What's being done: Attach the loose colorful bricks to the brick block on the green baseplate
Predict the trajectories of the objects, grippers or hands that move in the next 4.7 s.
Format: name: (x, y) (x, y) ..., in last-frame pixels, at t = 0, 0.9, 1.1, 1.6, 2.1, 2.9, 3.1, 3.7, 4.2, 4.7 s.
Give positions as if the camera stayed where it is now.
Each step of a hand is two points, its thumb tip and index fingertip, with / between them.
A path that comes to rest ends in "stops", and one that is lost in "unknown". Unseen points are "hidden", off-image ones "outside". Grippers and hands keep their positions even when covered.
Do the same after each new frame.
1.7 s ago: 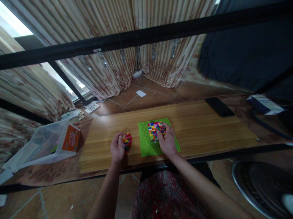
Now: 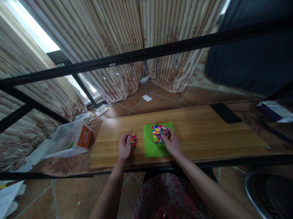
right hand: (162, 134)/(166, 128) (191, 132)/(190, 131) (195, 133)/(193, 132) (192, 137)/(189, 136) stops

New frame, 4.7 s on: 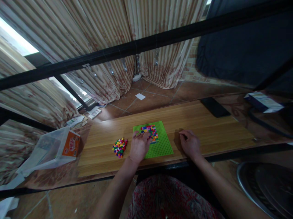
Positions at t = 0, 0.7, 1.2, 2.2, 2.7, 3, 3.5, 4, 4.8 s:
small purple brick: hidden hidden hidden hidden (125, 157) (135, 161) hidden hidden hidden
small pink brick: hidden hidden hidden hidden (122, 158) (132, 162) hidden hidden hidden
left hand: (150, 139)/(150, 138) (150, 142)/(153, 141) (144, 147)/(147, 142) (122, 157)/(122, 158) (125, 161)/(123, 156) (132, 165)/(130, 156) (132, 164)/(134, 166) (125, 162)/(128, 166) (119, 159)/(120, 154)
right hand: (181, 134)/(178, 134) (181, 135)/(178, 135) (181, 135)/(178, 135) (181, 135)/(180, 135) (172, 141)/(171, 139) (134, 158)/(135, 159) (130, 162)/(131, 163) (126, 160)/(128, 162) (127, 151)/(123, 151)

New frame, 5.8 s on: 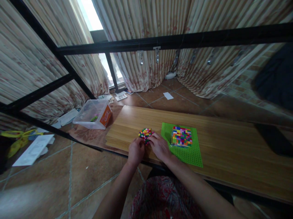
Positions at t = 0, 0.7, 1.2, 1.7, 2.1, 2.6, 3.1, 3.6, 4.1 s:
left hand: (142, 143)/(145, 143) (144, 145)/(147, 144) (144, 146)/(145, 147) (142, 145)/(144, 146) (138, 137)/(139, 135) (139, 136)/(140, 136) (141, 139)/(142, 140) (142, 143)/(143, 141) (142, 146)/(143, 144)
right hand: (149, 141)/(146, 141) (149, 146)/(146, 148) (146, 143)/(144, 144) (149, 146)/(146, 147) (151, 144)/(148, 144) (152, 145)/(148, 145) (150, 145)/(146, 145) (147, 147)/(144, 145) (146, 144)/(144, 145)

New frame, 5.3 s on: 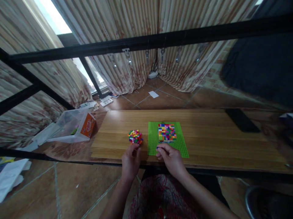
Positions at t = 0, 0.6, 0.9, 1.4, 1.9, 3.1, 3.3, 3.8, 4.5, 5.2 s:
small purple brick: (140, 145) (164, 145) (165, 138) (165, 137) (166, 136) hidden hidden hidden hidden hidden
small dark toy brick: hidden hidden hidden hidden hidden hidden hidden hidden (142, 141) (165, 135)
left hand: (140, 149)/(140, 146) (163, 148)/(164, 147) (164, 138)/(165, 138) (165, 136)/(166, 137) (164, 135)/(165, 138) (156, 139)/(158, 139) (138, 147)/(140, 146) (138, 147)/(139, 145) (143, 144)/(143, 143) (163, 137)/(166, 137)
right hand: (157, 148)/(156, 148) (166, 146)/(165, 147) (177, 141)/(176, 142) (181, 137)/(180, 138) (173, 131)/(172, 129) (175, 132)/(176, 126) (190, 135)/(190, 131) (192, 138)/(190, 137) stops

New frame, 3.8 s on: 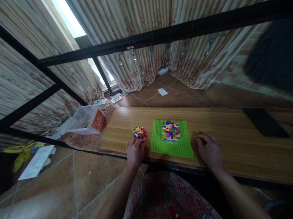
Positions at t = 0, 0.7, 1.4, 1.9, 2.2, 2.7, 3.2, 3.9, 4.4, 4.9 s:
small dark toy brick: hidden (145, 137) (168, 134) (170, 133) (169, 132) (169, 132) (170, 133) hidden hidden hidden
left hand: (142, 143)/(143, 142) (146, 140)/(147, 139) (166, 135)/(169, 135) (168, 135)/(171, 135) (168, 135)/(171, 134) (167, 134)/(170, 133) (168, 133)/(170, 133) (147, 136)/(149, 137) (145, 140)/(145, 138) (145, 138)/(146, 138)

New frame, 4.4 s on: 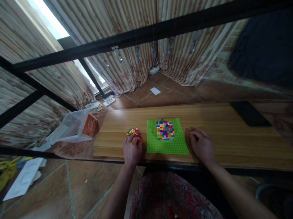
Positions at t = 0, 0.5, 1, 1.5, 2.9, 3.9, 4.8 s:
left hand: (140, 141)/(140, 140) (140, 140)/(141, 140) (148, 137)/(150, 138) (161, 134)/(164, 133) (160, 134)/(165, 134) (160, 132)/(163, 132) (160, 130)/(163, 133)

